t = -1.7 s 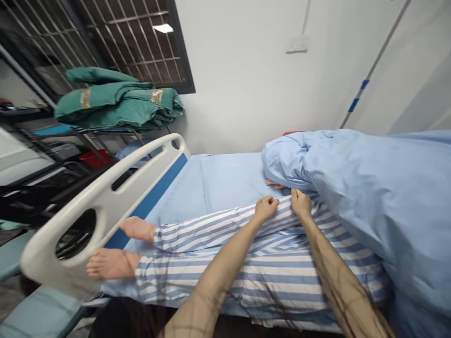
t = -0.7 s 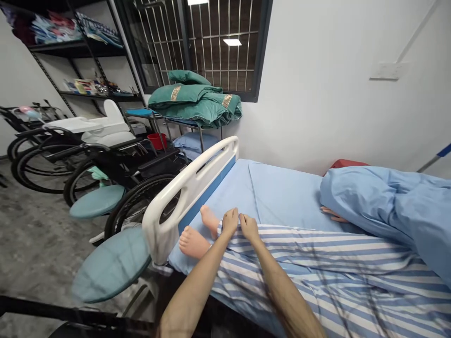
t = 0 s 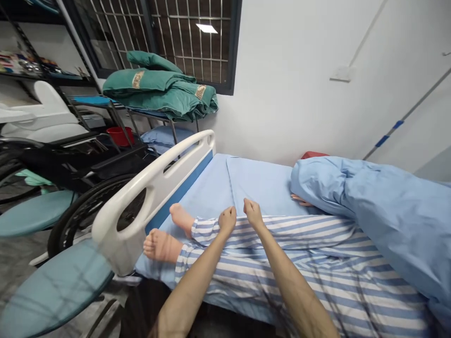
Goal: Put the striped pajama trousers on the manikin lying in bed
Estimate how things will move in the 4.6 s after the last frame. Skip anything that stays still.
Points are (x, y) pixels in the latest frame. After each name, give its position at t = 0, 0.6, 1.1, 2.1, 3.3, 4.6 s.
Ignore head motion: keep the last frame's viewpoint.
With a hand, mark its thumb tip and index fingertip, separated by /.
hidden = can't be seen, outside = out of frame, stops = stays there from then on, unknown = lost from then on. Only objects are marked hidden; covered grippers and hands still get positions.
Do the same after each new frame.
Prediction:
left hand: (233, 206)/(235, 215) (258, 205)/(259, 216) (290, 210)/(290, 220) (283, 215)/(279, 226) (224, 244)/(220, 258) (340, 290)/(336, 306)
right hand: (245, 200)/(246, 212) (273, 204)/(271, 216) (305, 206)/(302, 218) (326, 210)/(322, 214) (243, 257)/(243, 275) (402, 296)/(393, 311)

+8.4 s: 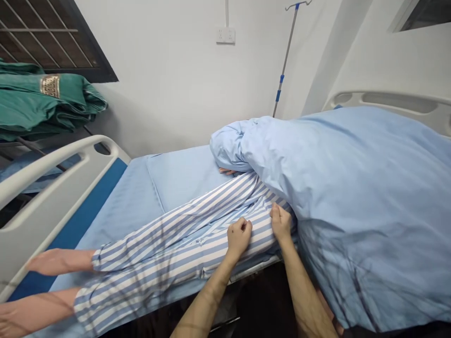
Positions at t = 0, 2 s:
left hand: (249, 223)/(246, 233) (132, 263)/(136, 276)
right hand: (274, 207)/(271, 219) (152, 262)/(156, 275)

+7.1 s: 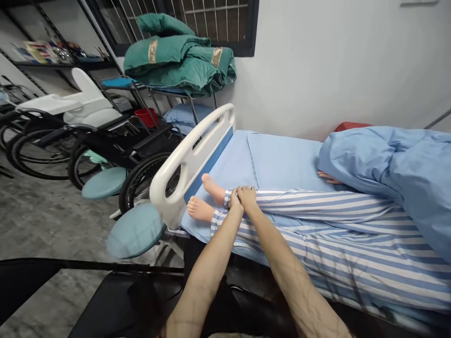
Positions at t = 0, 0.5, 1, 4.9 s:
manikin leg in striped pajamas: (296, 203) (339, 177) (391, 148) (299, 196)
left hand: (239, 188)/(235, 193) (276, 126)/(266, 135) outside/(425, 5) (244, 185)/(244, 189)
right hand: (240, 192)/(240, 191) (281, 131)/(281, 129) (428, 37)/(418, 38) (245, 192)/(244, 186)

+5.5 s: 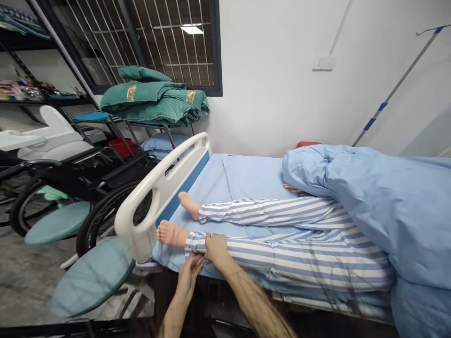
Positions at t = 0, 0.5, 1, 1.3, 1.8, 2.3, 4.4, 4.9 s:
manikin leg in striped pajamas: (268, 258) (276, 258) (313, 215) (349, 186) (304, 227) (271, 257) (264, 250) (269, 254)
left hand: (198, 256)/(198, 254) (196, 232)/(199, 231) (239, 126)/(239, 131) (375, 21)/(346, 43) (221, 153)/(220, 156) (197, 234)/(203, 233) (203, 231)/(205, 229) (204, 231)/(206, 228)
right hand: (205, 255)/(206, 241) (200, 256)/(204, 235) (248, 176)/(259, 156) (331, 111)/(335, 104) (219, 197)/(232, 178) (209, 254)/(213, 237) stops

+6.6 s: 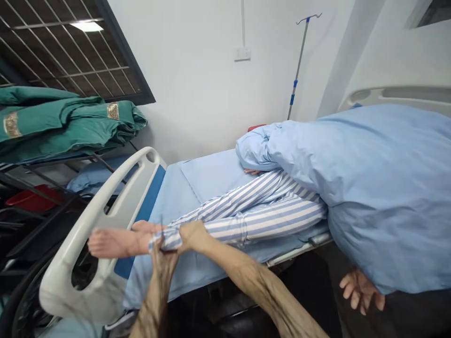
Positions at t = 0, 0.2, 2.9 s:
manikin leg in striped pajamas: (240, 229) (240, 239) (243, 239)

